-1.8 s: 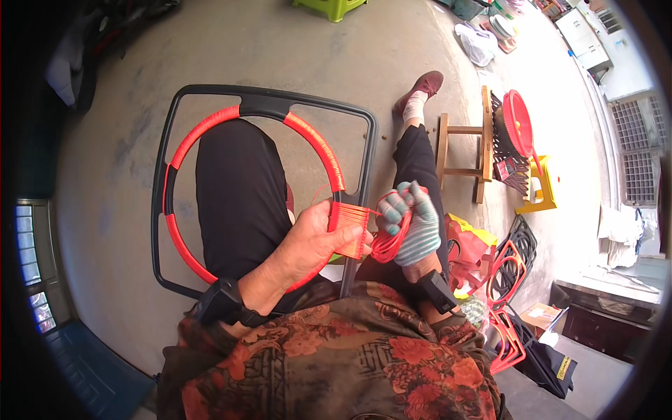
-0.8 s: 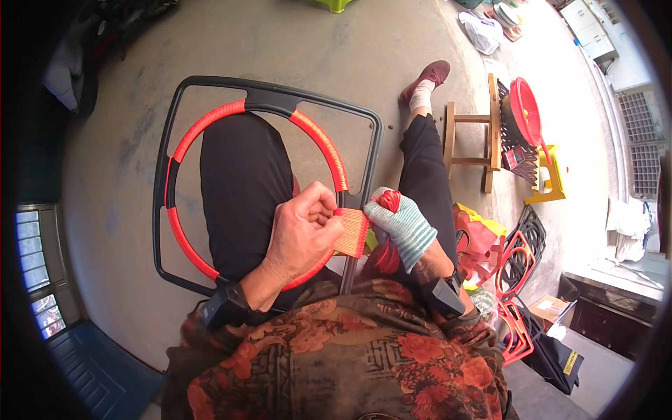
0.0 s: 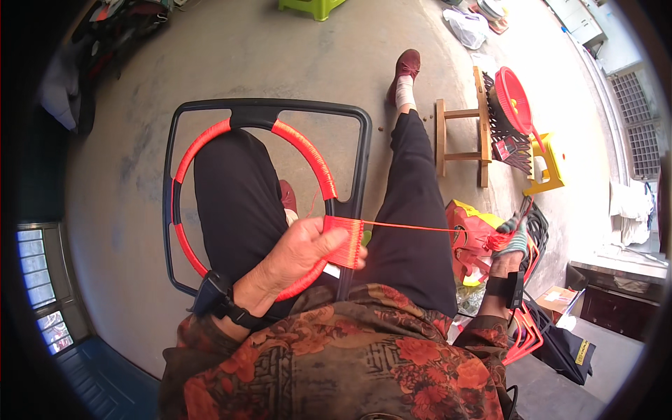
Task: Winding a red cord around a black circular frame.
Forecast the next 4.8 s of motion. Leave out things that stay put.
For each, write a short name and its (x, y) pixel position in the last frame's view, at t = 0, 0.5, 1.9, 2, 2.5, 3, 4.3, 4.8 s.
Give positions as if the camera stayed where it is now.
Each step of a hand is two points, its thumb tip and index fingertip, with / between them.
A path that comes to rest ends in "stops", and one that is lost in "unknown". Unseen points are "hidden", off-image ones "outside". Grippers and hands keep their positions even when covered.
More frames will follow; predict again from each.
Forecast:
black frame with red-wrapped ring: (259, 208) (253, 201) (242, 209) stops
bundle of red cord: (502, 237) (326, 167) (287, 181) (289, 181) (382, 189) (376, 218) (405, 234) (296, 211)
left hand: (346, 227)/(360, 233) (299, 186)/(317, 182) (307, 200)/(315, 206) (306, 200)/(315, 204) (313, 204)/(323, 194) (319, 207)/(322, 197) (311, 206)/(319, 203) (299, 210)/(291, 196)
right hand: (522, 210)/(515, 209) (354, 241)/(338, 175) (401, 190)/(377, 189) (373, 181)/(363, 181) (415, 190)/(406, 179) (369, 204)/(361, 204) (410, 243)/(404, 220) (331, 208)/(322, 165)

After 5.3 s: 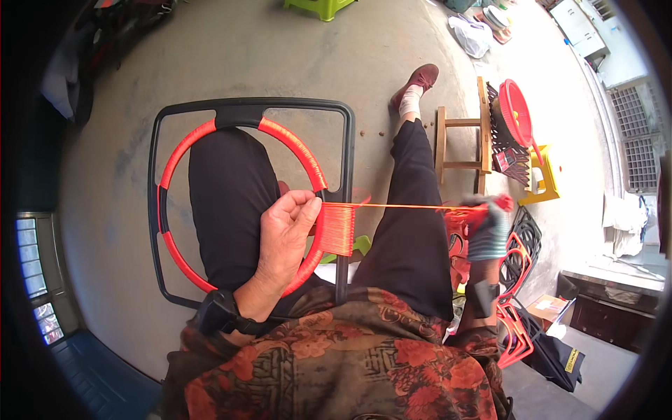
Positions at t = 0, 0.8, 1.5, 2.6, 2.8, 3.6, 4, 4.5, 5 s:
bundle of red cord: (475, 214) (394, 218) (317, 200) (419, 209) (379, 206) (468, 216) (482, 215) (303, 205) (382, 197)
left hand: (314, 199)/(319, 197) (337, 214)/(346, 213) (290, 193)/(306, 178) (315, 202)/(321, 192) (314, 202)/(320, 194) (311, 196)/(324, 205) (329, 208)/(346, 218) (307, 206)/(308, 197) (308, 195)/(309, 185)
right hand: (483, 200)/(477, 198) (419, 170)/(410, 194) (339, 212)/(330, 183) (419, 196)/(405, 167) (379, 200)/(376, 185) (499, 181)/(480, 183) (481, 207)/(478, 195) (358, 190)/(379, 141) (407, 202)/(410, 191)

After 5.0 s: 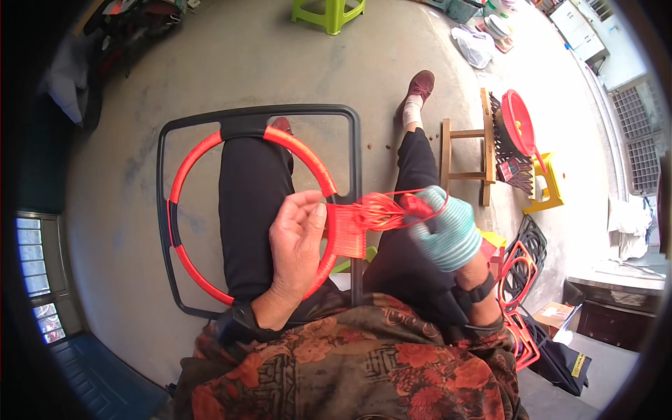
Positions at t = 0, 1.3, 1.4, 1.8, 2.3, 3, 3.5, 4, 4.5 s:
black frame with red-wrapped ring: (257, 215) (261, 215) (262, 215) (263, 215) (255, 212) (255, 212) (257, 212) (274, 210) (276, 211)
bundle of red cord: (391, 210) (428, 223) (426, 224) (331, 191) (302, 183) (391, 221) (390, 227) (503, 235) (405, 251)
left hand: (320, 207)/(321, 197) (354, 228)/(366, 221) (354, 226)/(364, 221) (305, 198)/(315, 177) (324, 210)/(330, 192) (323, 205)/(329, 196) (333, 212)/(337, 205) (366, 241)/(375, 230) (340, 216)/(346, 209)
right hand: (415, 214)/(419, 204) (439, 183)/(434, 206) (435, 181)/(428, 203) (350, 222)/(331, 199) (349, 217)/(340, 212) (384, 195)/(371, 186) (364, 238)/(365, 201) (531, 215)/(523, 210) (409, 248)/(403, 219)

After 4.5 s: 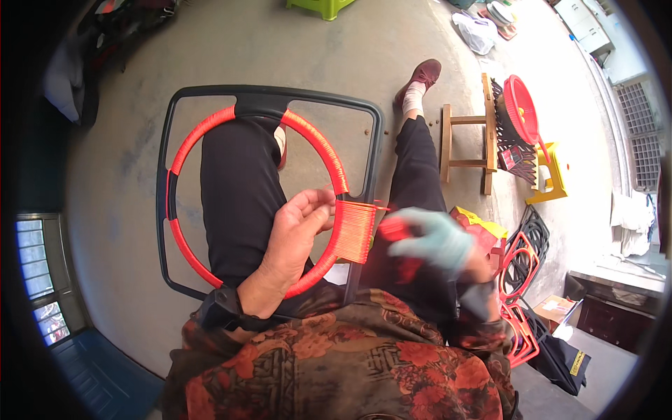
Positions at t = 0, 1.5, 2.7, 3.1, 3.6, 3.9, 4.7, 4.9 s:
black frame with red-wrapped ring: (262, 202) (250, 200) stops
bundle of red cord: (399, 241) (394, 210) (383, 207) (379, 205) (381, 210) (403, 208) (325, 173) (323, 167)
left hand: (329, 205)/(336, 198) (323, 196)/(322, 183) (330, 213)/(322, 200) (326, 208)/(321, 205) (317, 196)/(319, 188) (318, 192)/(333, 192) (302, 200)/(311, 187) (309, 204)/(314, 189)
right hand: (402, 238)/(396, 208) (392, 182)/(383, 203) (356, 200)/(359, 206) (352, 195)/(360, 205) (355, 203)/(360, 211) (391, 174)/(382, 184) (356, 211)/(349, 192) (368, 195)/(362, 192)

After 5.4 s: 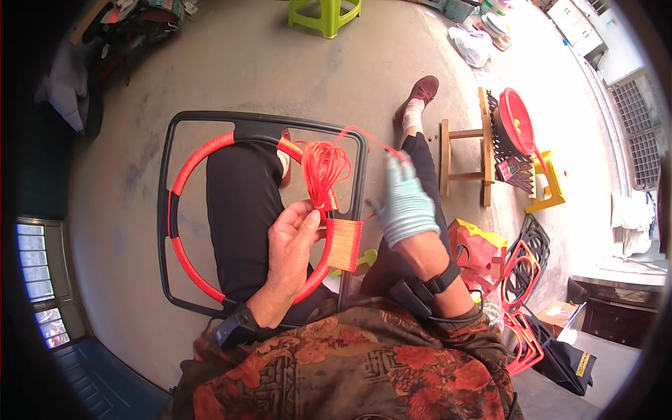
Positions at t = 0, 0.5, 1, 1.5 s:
bundle of red cord: (322, 176) (399, 199) (393, 229) (402, 237)
left hand: (317, 214)/(324, 207) (320, 214)/(327, 205) (326, 219)/(329, 208) (330, 218)/(333, 214)
right hand: (373, 202)/(386, 162) (443, 203)/(431, 197) (390, 207)/(380, 198) (393, 230)/(389, 212)

